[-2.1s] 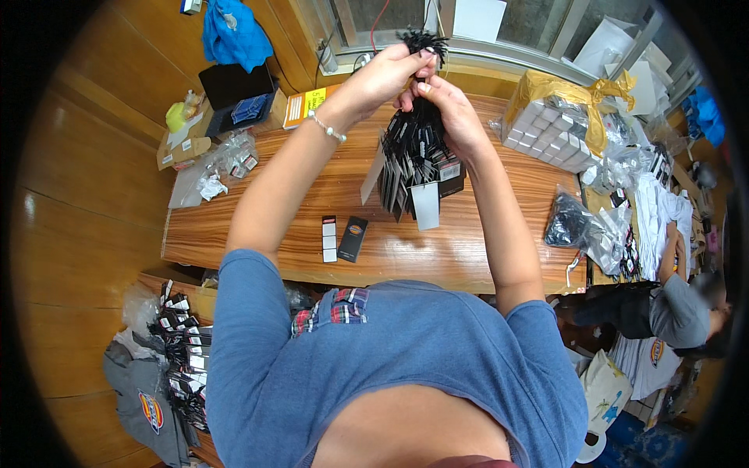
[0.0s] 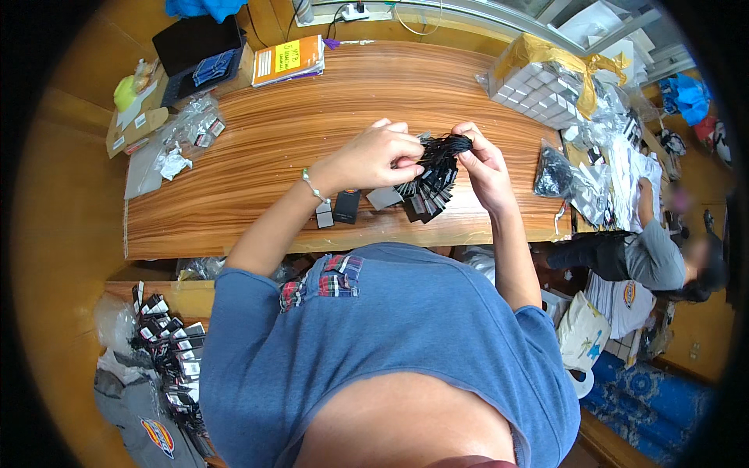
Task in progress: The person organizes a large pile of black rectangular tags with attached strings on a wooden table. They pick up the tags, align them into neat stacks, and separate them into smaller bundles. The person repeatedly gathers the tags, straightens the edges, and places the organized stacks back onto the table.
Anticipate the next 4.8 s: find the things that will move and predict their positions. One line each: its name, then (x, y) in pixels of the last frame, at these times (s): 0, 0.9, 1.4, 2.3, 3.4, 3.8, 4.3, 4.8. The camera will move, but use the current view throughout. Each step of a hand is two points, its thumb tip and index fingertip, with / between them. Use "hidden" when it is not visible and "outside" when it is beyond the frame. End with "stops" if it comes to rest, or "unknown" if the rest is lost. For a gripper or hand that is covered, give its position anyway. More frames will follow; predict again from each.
bundle of black tags with strings: (428, 175) (442, 185) (441, 177) (435, 177) (437, 175) (438, 177) (440, 164) (447, 163)
left hand: (418, 172)/(393, 165) (433, 174)/(424, 168) (435, 167)/(417, 167) (447, 142)/(451, 126) (461, 155)/(456, 144) (464, 154)/(458, 143) (450, 127)/(454, 128) (448, 124)/(450, 136)
right hand: (458, 153)/(452, 152) (457, 165)/(450, 158) (473, 146)/(467, 149) (457, 158)/(450, 156) (467, 159)/(472, 158) (468, 150)/(468, 152) (485, 162)/(485, 170) (484, 133)/(489, 154)

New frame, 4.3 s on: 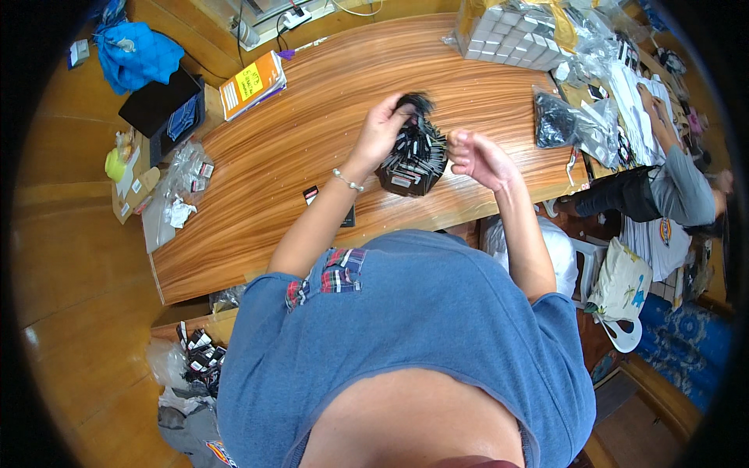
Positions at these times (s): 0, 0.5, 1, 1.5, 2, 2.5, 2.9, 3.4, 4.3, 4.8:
bundle of black tags with strings: (414, 150) (420, 148) (422, 148) (412, 150) (416, 160) (417, 162) (419, 164) (426, 158) (412, 129) (242, 245)
left hand: (414, 108)/(419, 107) (407, 107)/(416, 118) (411, 112)/(420, 123) (402, 81)/(398, 72) (401, 133)/(409, 132) (407, 135)/(414, 125) (391, 160)/(377, 149) (400, 174)/(393, 165) (409, 110)/(410, 107) (164, 283)/(153, 272)
right hand: (462, 134)/(464, 144) (454, 104)/(465, 124) (455, 117)/(447, 101) (416, 129)/(420, 118) (417, 134)/(416, 123) (416, 138)/(412, 124) (422, 137)/(417, 131) (453, 120)/(453, 114) (440, 69)/(433, 30) (412, 92)/(399, 79)

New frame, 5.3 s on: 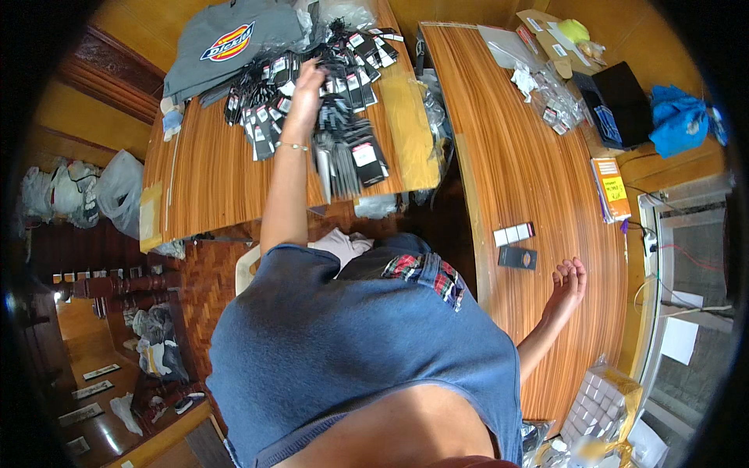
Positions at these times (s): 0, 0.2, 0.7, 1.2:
bundle of black tags with strings: (342, 138) (315, 103) (323, 104) (323, 104)
left hand: (323, 72)/(329, 62) (304, 51)/(304, 54) (315, 35)/(317, 39) (324, 27)/(319, 30)
right hand: (575, 269)/(576, 260) (575, 247)/(576, 240) (574, 226)/(574, 221) (566, 210)/(564, 205)

